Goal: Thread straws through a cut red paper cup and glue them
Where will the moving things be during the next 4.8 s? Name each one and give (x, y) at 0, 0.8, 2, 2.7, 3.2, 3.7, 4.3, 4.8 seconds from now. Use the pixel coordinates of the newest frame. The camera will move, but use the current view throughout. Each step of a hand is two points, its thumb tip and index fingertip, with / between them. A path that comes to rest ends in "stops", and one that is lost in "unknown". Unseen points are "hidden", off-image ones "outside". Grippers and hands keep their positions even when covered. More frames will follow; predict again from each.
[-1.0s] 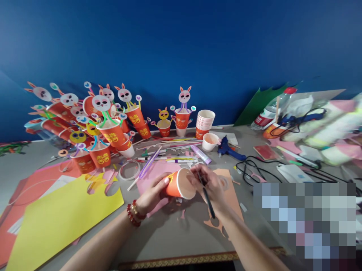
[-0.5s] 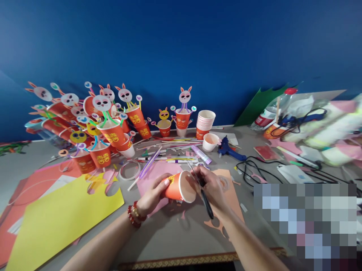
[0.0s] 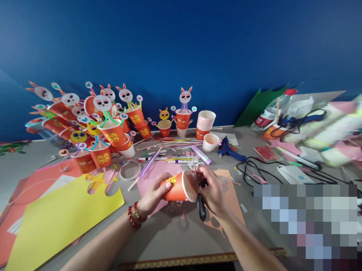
red paper cup with punched holes: (180, 187) (175, 186) (176, 185) (181, 200) (184, 194) (177, 187) (178, 194) (178, 196)
black-handled scissors: (199, 194) (197, 197) (200, 194) (200, 202) (205, 199) (206, 201) (208, 204) (205, 206)
left hand: (171, 181)/(174, 184) (166, 175)/(173, 180) (167, 178)/(174, 181) (175, 206)/(184, 180) (188, 211)/(187, 178) (169, 193)/(172, 172) (171, 199)/(172, 178) (172, 202)/(175, 180)
right hand: (195, 179)/(194, 178) (197, 184)/(192, 183) (196, 180)/(193, 181) (195, 183)/(194, 187) (190, 181)/(193, 187) unknown

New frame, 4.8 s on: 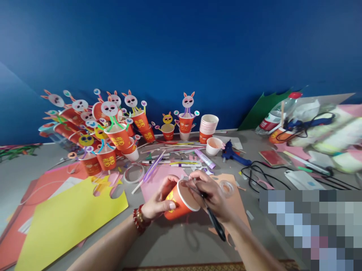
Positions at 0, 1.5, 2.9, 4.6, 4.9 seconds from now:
red paper cup with punched holes: (182, 200) (184, 197) (183, 199) (170, 205) (169, 200)
black-handled scissors: (208, 211) (209, 210) (209, 210) (197, 198) (193, 198)
left hand: (175, 206)/(178, 183) (176, 208)/(178, 183) (175, 207)/(178, 183) (154, 203)/(181, 190) (155, 201)/(179, 185)
right hand: (190, 188)/(182, 186) (191, 188)/(182, 184) (191, 189)/(186, 191) (186, 194)/(180, 188) (196, 210)/(192, 208)

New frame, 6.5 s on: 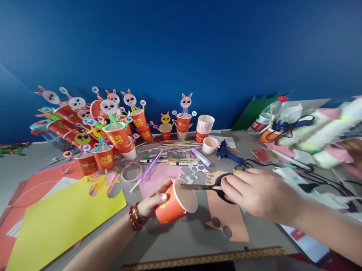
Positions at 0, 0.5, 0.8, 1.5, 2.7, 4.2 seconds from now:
red paper cup with punched holes: (176, 202) (176, 202) (176, 201) (172, 200) (172, 192) (160, 190)
black-handled scissors: (213, 187) (212, 184) (209, 182) (199, 183) (197, 194) (186, 189)
left hand: (167, 197)/(181, 186) (166, 196)/(182, 186) (166, 191)/(184, 186) (160, 187)/(183, 186) (159, 189)/(175, 185) (156, 173)/(173, 167)
right hand: (230, 182)/(229, 188) (230, 176)/(230, 183) (222, 173)/(227, 179) (215, 170)/(224, 179) (203, 196)/(205, 195) (184, 161)/(185, 167)

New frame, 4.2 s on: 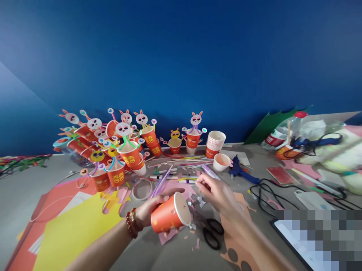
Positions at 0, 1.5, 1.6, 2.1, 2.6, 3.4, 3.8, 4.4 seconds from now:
red paper cup with punched holes: (171, 214) (174, 205) stops
pink bunny cup toy with green straws: (131, 154) (131, 154) (131, 154) (131, 154) (124, 149) (183, 162) (180, 166) (184, 167)
left hand: (168, 197)/(184, 188) (173, 222)/(171, 186) (171, 221)/(170, 187) (137, 161)/(114, 154) (133, 157)/(109, 150) (195, 176)/(182, 159) (193, 179)/(183, 166) (196, 183)/(186, 167)
right hand: (196, 184)/(196, 190) (201, 211)/(197, 211) (201, 211)/(197, 212) (201, 210)/(197, 211) (200, 210)/(197, 210) (188, 186)/(185, 186) (185, 189)/(184, 197) (184, 190)/(184, 197)

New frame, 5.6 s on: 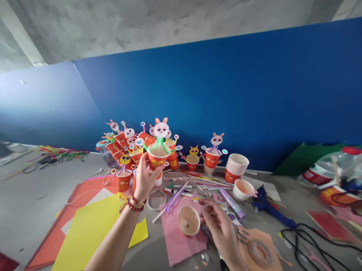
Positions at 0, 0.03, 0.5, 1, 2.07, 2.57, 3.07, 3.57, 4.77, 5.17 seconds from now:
pink bunny cup toy with green straws: (159, 155) (154, 155) (153, 160) stops
yellow cat cup toy with purple straws: (124, 179) (124, 179) (124, 179) (124, 179) hidden (186, 192) (196, 194) (200, 197) (192, 191) (198, 195)
left hand: (164, 166)/(153, 153) (159, 164)/(148, 152) (155, 167)/(145, 158) (155, 169)/(143, 158) unknown
right hand: (203, 209)/(200, 203) (202, 209)/(199, 204) (202, 208)/(198, 207) (203, 207)/(200, 206) (207, 206)/(203, 205) (195, 223)/(189, 220) (201, 222)/(194, 229) (206, 221)/(199, 227) (202, 225)/(200, 243) (205, 222)/(201, 234)

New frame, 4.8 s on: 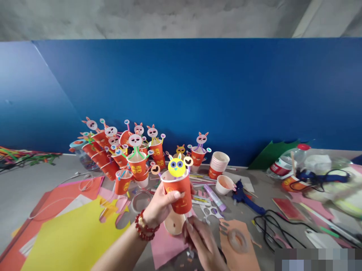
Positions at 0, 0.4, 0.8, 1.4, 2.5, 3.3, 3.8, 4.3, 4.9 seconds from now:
yellow cat cup toy with purple straws: (178, 190) (184, 193) (192, 199) (188, 197) (179, 192) (189, 198) (179, 188) (183, 190) (177, 187)
left hand: (180, 194)/(187, 184) (190, 201)/(193, 189) (199, 215)/(198, 195) (192, 212)/(191, 186) (181, 202)/(181, 174) (192, 207)/(190, 180) (179, 188)/(183, 176) (184, 193)/(191, 184) (175, 191)/(178, 170)
right hand: (188, 223)/(186, 241) (191, 220)/(186, 232) (194, 223)/(189, 226) (190, 224)/(187, 236) (188, 221)/(186, 238) (192, 219)/(188, 228) (187, 218)/(183, 229) (190, 218)/(187, 232) (188, 218)/(186, 232)

